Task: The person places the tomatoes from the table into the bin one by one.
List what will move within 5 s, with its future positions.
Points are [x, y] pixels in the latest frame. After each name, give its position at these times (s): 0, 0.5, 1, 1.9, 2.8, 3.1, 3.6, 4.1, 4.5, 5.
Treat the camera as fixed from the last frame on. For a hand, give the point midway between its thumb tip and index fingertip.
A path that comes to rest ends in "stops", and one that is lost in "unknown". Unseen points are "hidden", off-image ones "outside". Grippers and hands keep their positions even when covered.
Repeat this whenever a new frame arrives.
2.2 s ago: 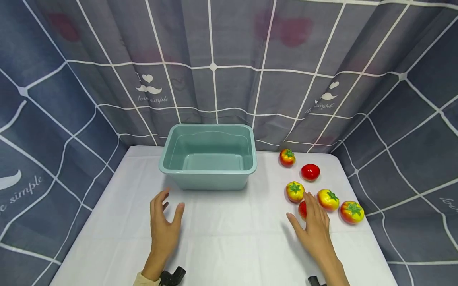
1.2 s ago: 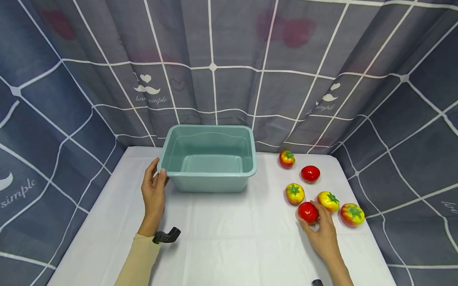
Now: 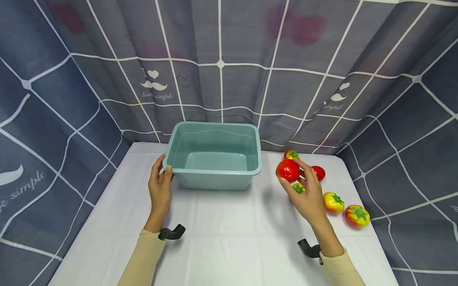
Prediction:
red tomato: [288, 171] [260, 152] [232, 141] [188, 166] stops
yellow-red tomato: [298, 189] [298, 189] [298, 189] [298, 189] [298, 189] [298, 192] [299, 192] [292, 180] [284, 165] [267, 147]
right hand: [286, 170] [258, 150] [226, 139] [221, 135] [298, 181] [299, 191] [299, 191] [292, 179] [284, 164] [266, 146]

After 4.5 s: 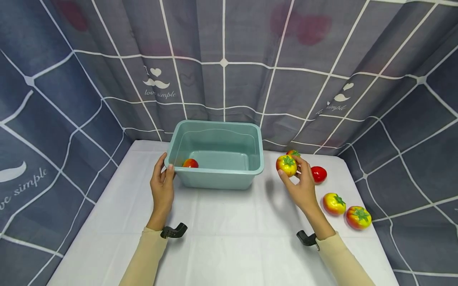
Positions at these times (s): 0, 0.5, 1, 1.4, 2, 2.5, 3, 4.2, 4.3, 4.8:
yellow-red tomato: [287, 165] [270, 147] [247, 142] [230, 141] [207, 165] stops
red-orange tomato with green stem: [293, 153] [293, 153] [293, 153] [293, 153] [293, 153] [293, 153] [294, 158] [288, 152] [285, 150] [270, 137]
right hand: [286, 164] [268, 146] [244, 143] [225, 142] [220, 140] [264, 136] [294, 152] [287, 151] [285, 149] [270, 137]

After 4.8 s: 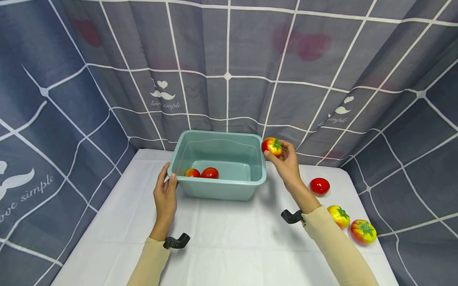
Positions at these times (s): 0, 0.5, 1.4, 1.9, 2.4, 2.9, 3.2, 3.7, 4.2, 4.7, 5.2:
red-orange tomato with green stem: [272, 147] [247, 146] [241, 172] stops
yellow-red tomato: [339, 216] [339, 216] [339, 216] [339, 216] [339, 216] [337, 216] [334, 214] [334, 214] [311, 191] [279, 165] [248, 157]
right hand: [272, 147] [245, 146] [230, 149] [254, 147] [311, 187] [335, 213] [336, 213] [335, 213] [310, 191] [276, 166] [243, 159]

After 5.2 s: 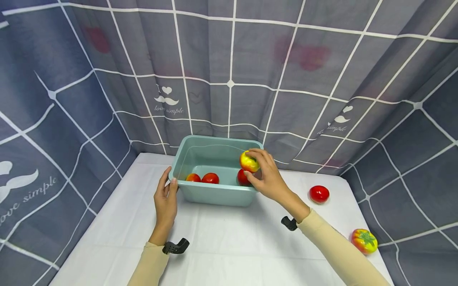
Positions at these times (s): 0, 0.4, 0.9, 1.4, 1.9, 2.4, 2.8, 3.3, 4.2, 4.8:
yellow-red tomato: [250, 161] [231, 159] hidden hidden hidden hidden hidden hidden hidden hidden
large yellow-red tomato: [364, 241] [364, 241] [364, 241] [364, 241] [364, 241] [364, 241] [362, 237] [362, 238] [323, 203] [277, 169]
right hand: [244, 164] [226, 161] [227, 165] [247, 163] [317, 188] [366, 226] [362, 234] [363, 235] [320, 198] [273, 165]

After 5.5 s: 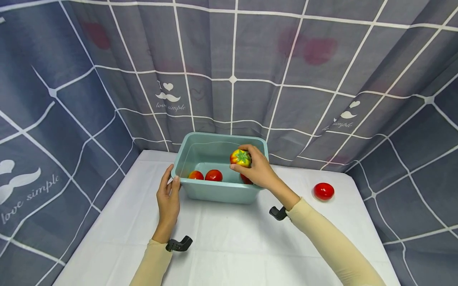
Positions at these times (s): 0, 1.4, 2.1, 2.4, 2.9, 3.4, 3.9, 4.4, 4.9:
large yellow-red tomato: [241, 159] [228, 181] stops
red tomato: [323, 191] [323, 191] [324, 190] [324, 190] [324, 188] [323, 175] [315, 163] [290, 155] [257, 151]
right hand: [233, 157] [281, 157] [324, 185] [323, 188] [324, 185] [321, 171] [312, 159] [285, 151] [249, 149]

